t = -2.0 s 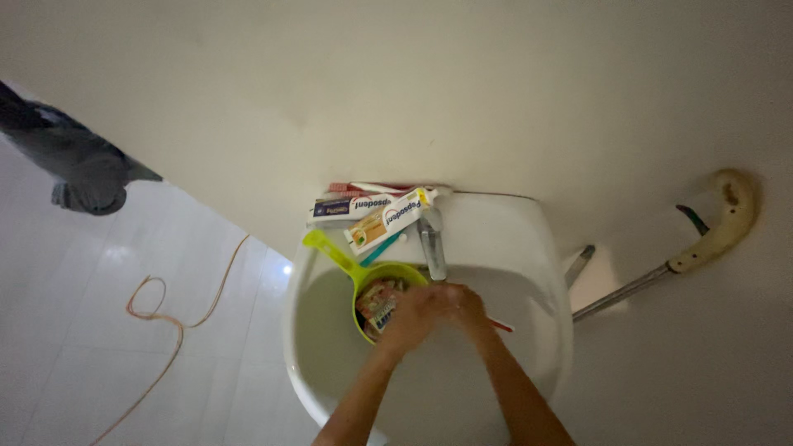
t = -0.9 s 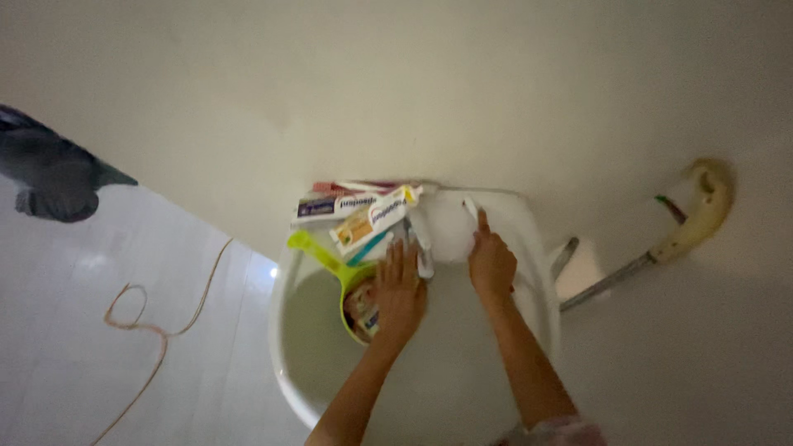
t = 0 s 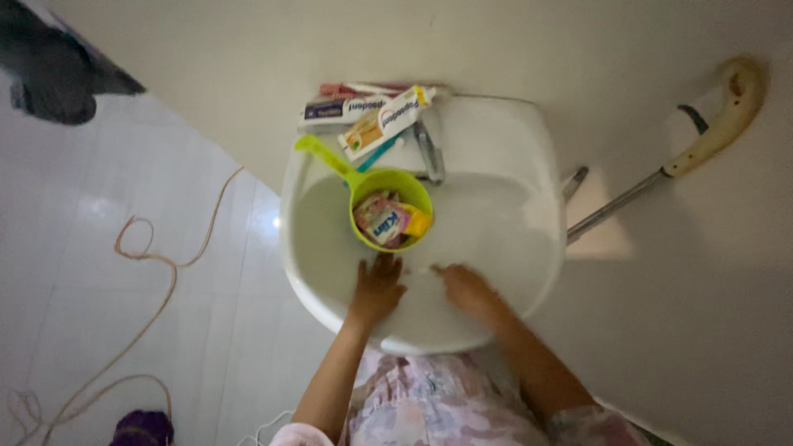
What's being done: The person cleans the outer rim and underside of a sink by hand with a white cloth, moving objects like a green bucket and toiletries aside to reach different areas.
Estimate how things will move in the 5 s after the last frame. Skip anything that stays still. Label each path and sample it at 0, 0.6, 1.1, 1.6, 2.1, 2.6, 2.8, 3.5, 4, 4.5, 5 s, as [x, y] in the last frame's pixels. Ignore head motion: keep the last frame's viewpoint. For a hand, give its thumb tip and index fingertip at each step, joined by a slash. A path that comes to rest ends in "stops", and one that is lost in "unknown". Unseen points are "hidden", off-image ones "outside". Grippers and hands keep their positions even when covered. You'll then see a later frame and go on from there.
white and red toothbrush: [441, 273] [473, 275] [436, 295] [416, 271] [441, 280] [528, 206] [543, 155] [572, 152] [547, 89] [552, 98] [453, 218]
green water dipper holding toiletries: [390, 209] [390, 209] [390, 209] [390, 209] [406, 242] [472, 185] [486, 149] [499, 123] [484, 113] [489, 120] [479, 132]
left hand: [403, 289]/[398, 259] [405, 292]/[397, 263] [404, 296]/[401, 294] [382, 291]/[382, 282] [328, 258]/[327, 249] [374, 199]/[412, 190] [404, 189]/[432, 157] [493, 198]/[451, 158] [546, 179]/[475, 162] [525, 206]/[477, 171] [433, 250]/[426, 233]
right hand: [451, 284]/[435, 266] [466, 294]/[467, 261] [447, 311]/[435, 285] [402, 280]/[414, 251] [431, 282]/[429, 265] [535, 207]/[511, 195] [541, 158]/[528, 140] [552, 144]/[547, 139] [539, 105]/[536, 86] [541, 109]/[546, 81] [445, 227]/[444, 212]

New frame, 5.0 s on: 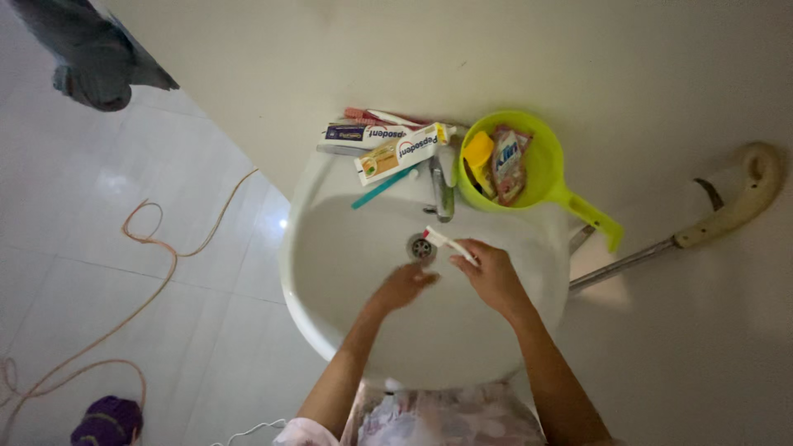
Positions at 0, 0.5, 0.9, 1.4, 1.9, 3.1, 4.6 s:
white and red toothbrush: [461, 250] [418, 278] [409, 320] [431, 332] [448, 331] [403, 269] [434, 232]
left hand: [436, 278]/[431, 260] [387, 288]/[389, 271] [384, 308]/[383, 281] [371, 310]/[373, 284] [370, 286]/[375, 266] [349, 248]/[354, 234] [380, 266]/[386, 246]
right hand: [452, 258]/[453, 243] [417, 293]/[422, 266] [419, 319]/[416, 296] [431, 342]/[425, 323] [426, 334]/[425, 322] [397, 271]/[391, 251] [436, 236]/[436, 234]

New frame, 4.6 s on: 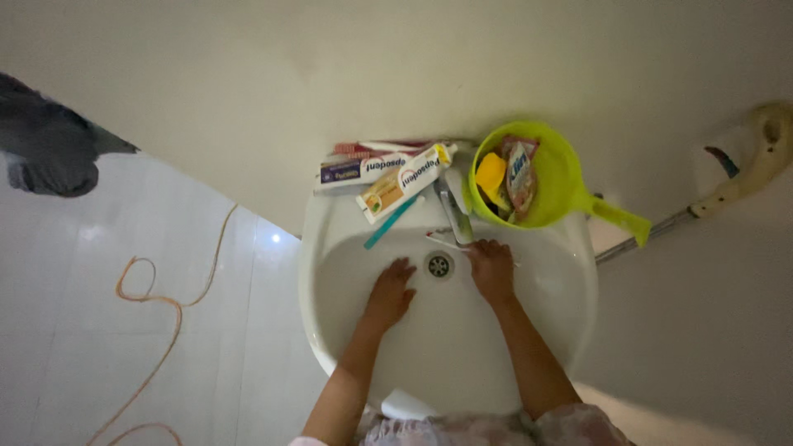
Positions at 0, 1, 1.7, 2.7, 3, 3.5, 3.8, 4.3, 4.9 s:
white and red toothbrush: [466, 249] [479, 247] [456, 243] [430, 233] [449, 276] [459, 271] [459, 271] hidden hidden
left hand: [413, 293]/[414, 270] [414, 276]/[419, 250] [411, 278]/[416, 250] [391, 243]/[387, 216] [429, 244]/[432, 225] [473, 210]/[456, 193] [462, 157]/[451, 140] [422, 241]/[445, 233] [429, 255]/[454, 246]
right hand: [469, 254]/[468, 251] [471, 243]/[475, 243] [459, 248]/[454, 244] [442, 247]/[438, 243] [453, 281]/[453, 278] [455, 247]/[451, 250] [453, 246]/[446, 256] [432, 241]/[431, 246] [424, 262]/[426, 257]

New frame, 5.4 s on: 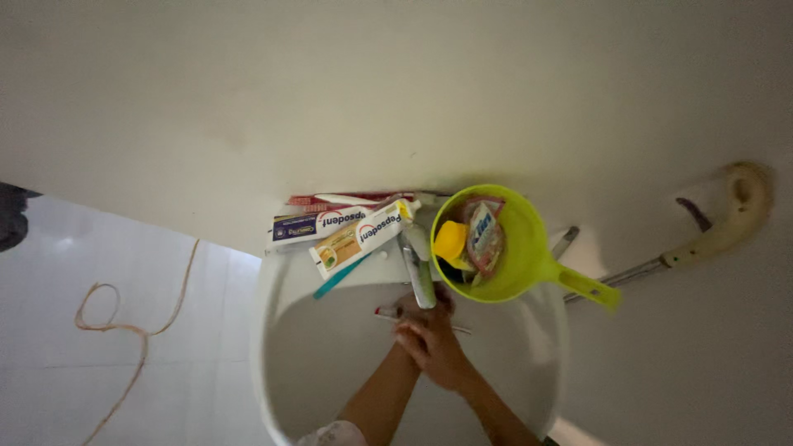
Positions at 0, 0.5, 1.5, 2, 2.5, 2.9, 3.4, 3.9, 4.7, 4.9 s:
white and red toothbrush: [421, 322] [410, 325] [405, 336] [412, 349] [412, 349] [412, 349] [387, 361] [426, 337] [428, 365] [396, 435]
left hand: [411, 290]/[438, 285] [394, 288]/[418, 283] [431, 281]/[442, 289] [385, 302]/[380, 277] [410, 303]/[415, 262] [376, 316]/[380, 281] [368, 344]/[365, 307] [388, 348]/[386, 307] [380, 320]/[389, 306] [382, 323]/[389, 310]
right hand: [402, 334]/[401, 326] [386, 304]/[390, 299] [415, 352]/[412, 334] [409, 327]/[407, 323] [424, 310]/[423, 306] [431, 283]/[426, 280] [413, 340]/[412, 330] [452, 335]/[453, 316] [434, 355]/[439, 345] [418, 428]/[421, 413]

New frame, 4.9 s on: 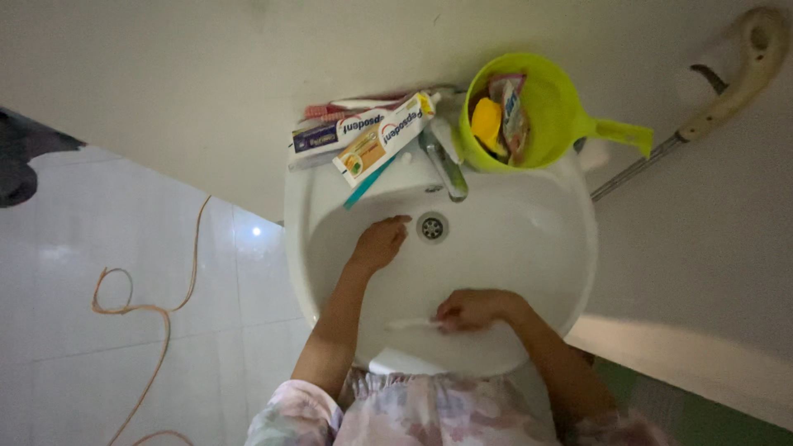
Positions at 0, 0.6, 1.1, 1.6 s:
white and red toothbrush: [434, 323] [471, 276] [438, 351] [433, 379]
left hand: [403, 232]/[408, 221] [401, 241]/[405, 228] [403, 293]/[402, 269] [397, 296]/[395, 270]
right hand: [449, 326]/[448, 317] [466, 294]/[470, 287] [468, 352]/[442, 334] [458, 372]/[433, 357]

